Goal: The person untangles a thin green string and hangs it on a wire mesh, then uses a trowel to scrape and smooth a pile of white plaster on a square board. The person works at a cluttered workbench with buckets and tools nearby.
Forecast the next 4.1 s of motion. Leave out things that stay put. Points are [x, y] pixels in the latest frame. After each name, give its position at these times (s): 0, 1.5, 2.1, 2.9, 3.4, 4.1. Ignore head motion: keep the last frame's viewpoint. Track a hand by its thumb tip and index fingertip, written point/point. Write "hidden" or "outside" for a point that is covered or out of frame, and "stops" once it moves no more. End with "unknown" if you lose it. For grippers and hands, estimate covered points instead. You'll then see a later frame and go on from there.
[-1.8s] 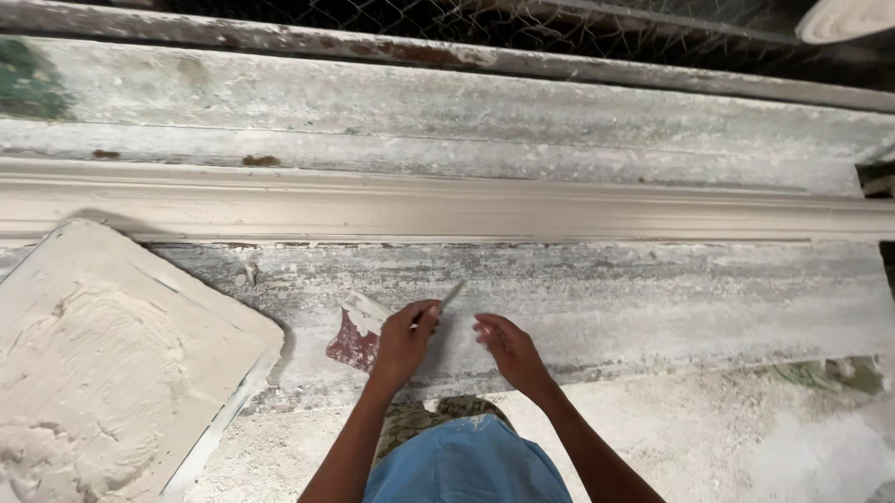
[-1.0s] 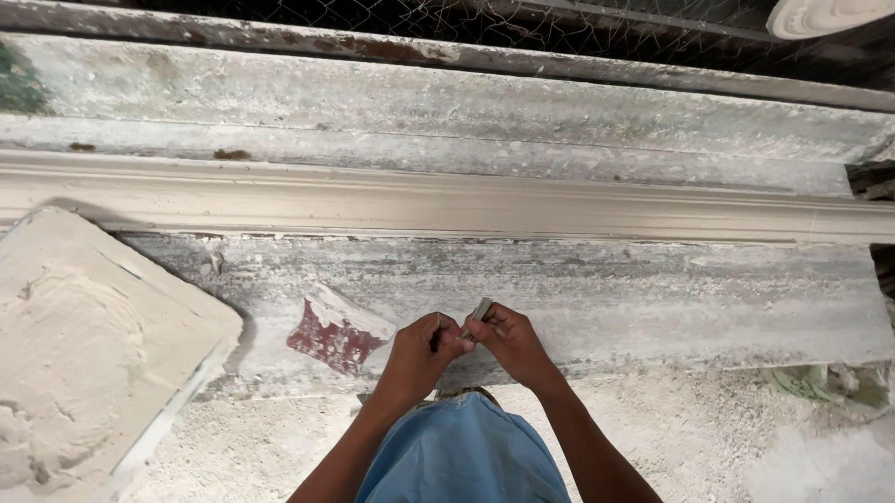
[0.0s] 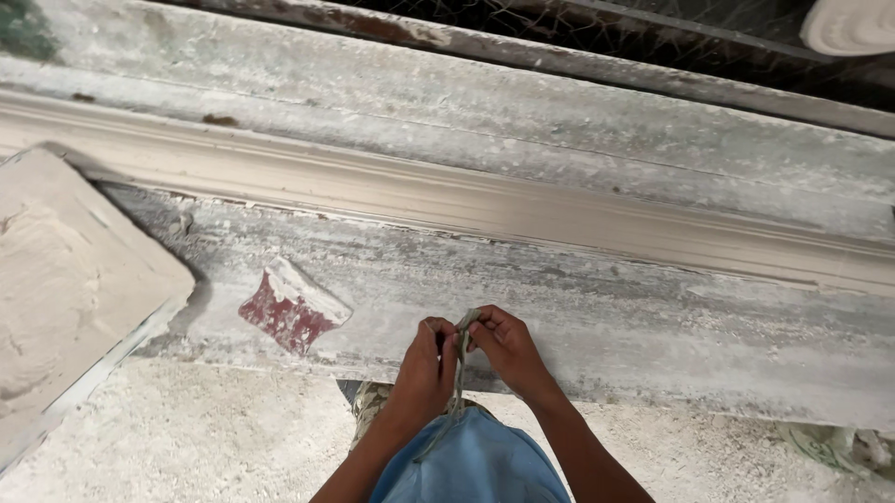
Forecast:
thin green string: [461, 342] [472, 338] [688, 285] [466, 329] [496, 309] [476, 340]
thin green string: hidden hidden hidden hidden [444, 307] [420, 314]
left hand: [453, 336]/[450, 331] [467, 317]/[462, 314] [352, 245]/[348, 249] [464, 306]/[465, 301] [417, 283]/[423, 285] [403, 281]/[400, 264]
right hand: [471, 325]/[464, 328] [473, 318]/[472, 313] [729, 271]/[719, 273] [479, 311]/[472, 306] [508, 305]/[498, 309] [501, 305]/[494, 299]

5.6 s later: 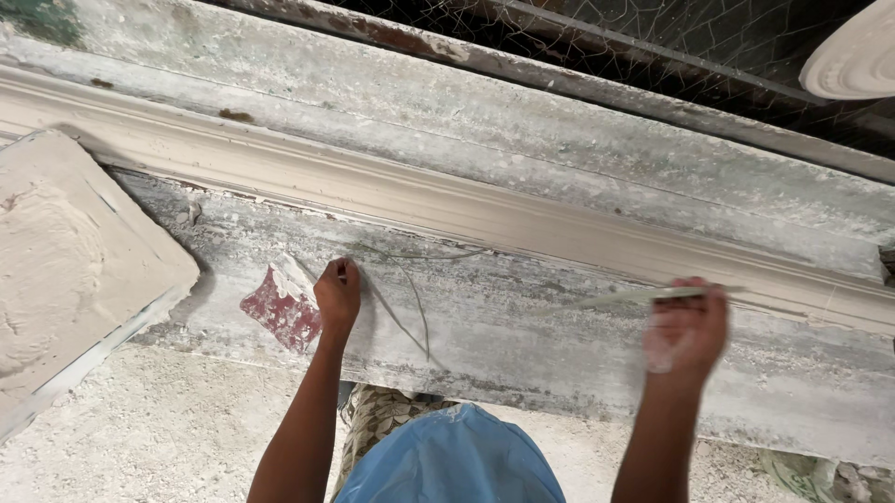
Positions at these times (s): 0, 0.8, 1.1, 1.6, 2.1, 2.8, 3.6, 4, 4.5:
thin green string: [657, 293] [464, 349] [449, 354] [459, 335] [455, 351] [478, 314] [463, 354] [450, 353] [455, 355]
left hand: [351, 257]/[350, 257] [469, 349]/[473, 346] [425, 320]/[446, 323] [453, 345]/[460, 364] [436, 368]/[453, 349] [456, 334]/[457, 326] [489, 405]/[488, 403] [491, 400]/[489, 401] [473, 398]/[482, 389]
right hand: [714, 288]/[703, 291] [489, 287]/[495, 306] [483, 296]/[469, 304] [479, 312]/[456, 313] [464, 356]/[457, 365] [470, 324]/[452, 319] [481, 390]/[470, 388] [481, 391]/[482, 393] [487, 382]/[474, 375]

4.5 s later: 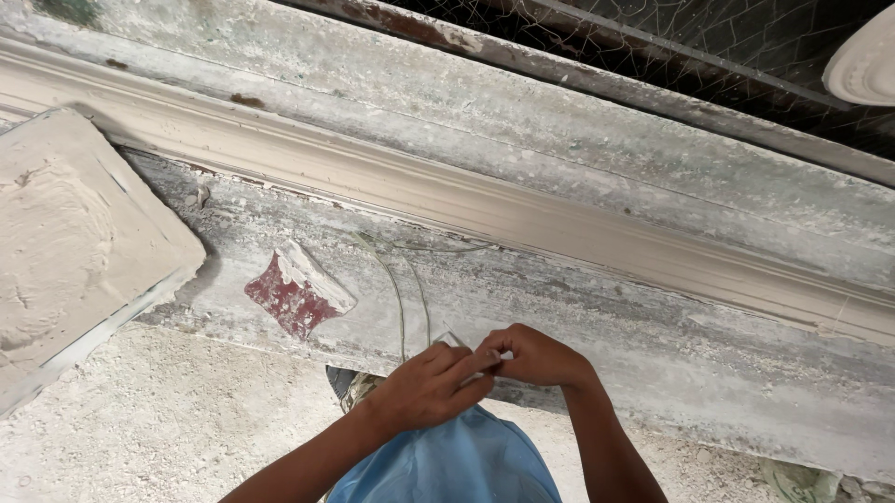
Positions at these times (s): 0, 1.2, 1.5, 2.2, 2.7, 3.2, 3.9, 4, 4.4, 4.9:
thin green string: [459, 345] [479, 344] [466, 332] [354, 309] [317, 314] [359, 301] [378, 327] [372, 313] [373, 302] [379, 303]
left hand: [475, 388]/[484, 379] [472, 342]/[475, 338] [462, 343]/[463, 332] [348, 318]/[356, 315] [311, 317]/[317, 312] [341, 310]/[345, 299] [350, 312]/[342, 338] [356, 327]/[357, 339] [337, 328]/[356, 323] [347, 296]/[371, 296]
right hand: [489, 374]/[476, 367] [484, 349]/[494, 341] [474, 335]/[475, 329] [367, 321]/[363, 312] [336, 309]/[331, 302] [401, 285]/[398, 276] [408, 319]/[418, 340] [398, 308]/[406, 326] [418, 299]/[410, 303] [418, 310]/[422, 318]

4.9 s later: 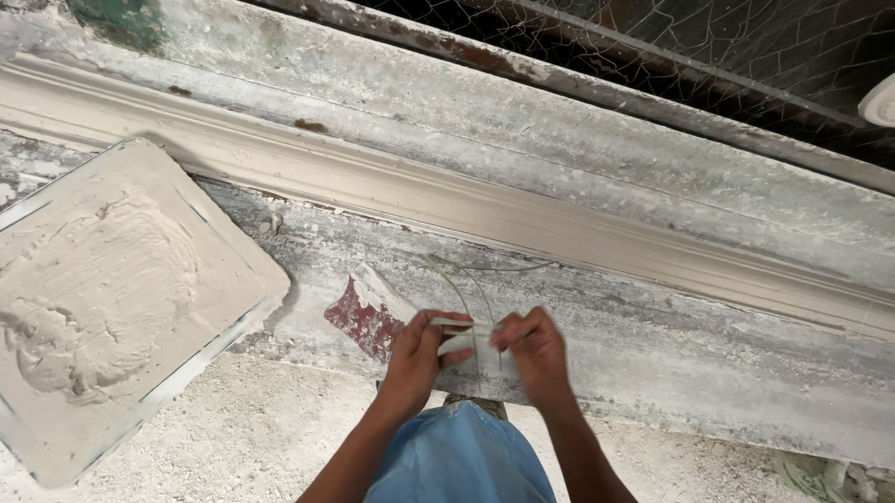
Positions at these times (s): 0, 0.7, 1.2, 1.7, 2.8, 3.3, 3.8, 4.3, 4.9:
thin green string: [468, 326] [470, 330] [479, 348] [493, 353] [440, 347] [478, 350] [438, 336] [470, 343] [472, 346]
left hand: [439, 321]/[460, 319] [446, 307]/[459, 303] [466, 337]/[467, 340] [470, 375]/[483, 388] [415, 304]/[416, 297] [454, 359]/[474, 381] [421, 310]/[428, 309] [457, 366]/[454, 371] [460, 362]/[470, 376]
right hand: [506, 332]/[511, 339] [498, 351]/[508, 350] [498, 344]/[505, 349] [512, 334]/[513, 340] [462, 403]/[471, 403] [502, 333]/[502, 340] [457, 357]/[463, 361] [491, 327]/[495, 330] [487, 325]/[487, 332]

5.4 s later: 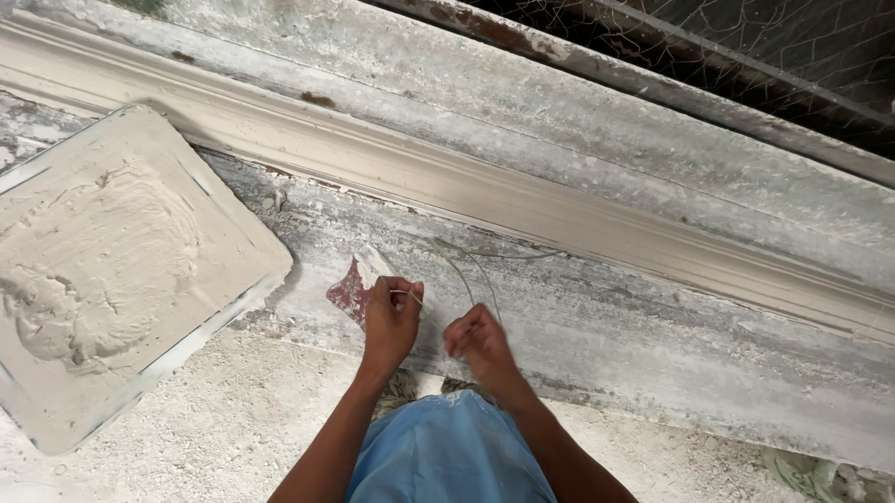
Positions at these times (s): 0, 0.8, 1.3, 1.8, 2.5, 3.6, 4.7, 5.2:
thin green string: [422, 305] [437, 318] [446, 325] [440, 305] [382, 268] stops
thin green string: [468, 292] [468, 292] [468, 292] [468, 292] [453, 283] [490, 342] [458, 320] [518, 352]
left hand: [420, 285]/[413, 287] [415, 295]/[420, 291] [436, 317]/[428, 321] [418, 317]/[420, 321] [448, 346]/[471, 333] [471, 347]/[480, 357] [442, 337]/[441, 333] [502, 352]/[495, 345]
right hand: [456, 330]/[461, 335] [462, 328]/[468, 334] [461, 327]/[472, 323] [470, 284]/[466, 293] [459, 295]/[455, 298] [474, 305]/[452, 312] [447, 326]/[428, 324] [487, 308]/[484, 316]

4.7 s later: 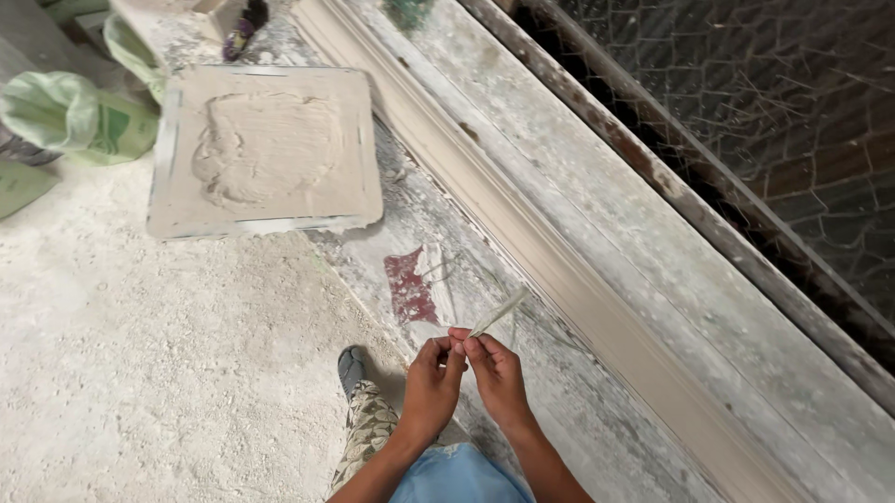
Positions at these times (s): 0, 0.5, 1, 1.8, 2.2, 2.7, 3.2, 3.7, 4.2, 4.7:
thin green string: [489, 319] [512, 369] [517, 385] [523, 396] [528, 383] [525, 392] [535, 386] [533, 383] [523, 369] [525, 380]
left hand: [461, 346]/[461, 346] [504, 385]/[501, 375] [521, 443]/[523, 443] [518, 380]/[520, 389] [519, 385]/[525, 379] [522, 393]/[526, 396] [530, 385]/[525, 388] [533, 390]/[529, 382] [510, 371]/[515, 374] [500, 382]/[491, 398]
right hand: [469, 343]/[455, 334] [509, 353]/[502, 361] [526, 431]/[510, 420] [525, 395]/[529, 388] [528, 389]/[536, 388] [531, 392]/[535, 386] [531, 393]/[536, 386] [542, 391]/[540, 382] [523, 373]/[511, 359] [551, 383]/[545, 396]

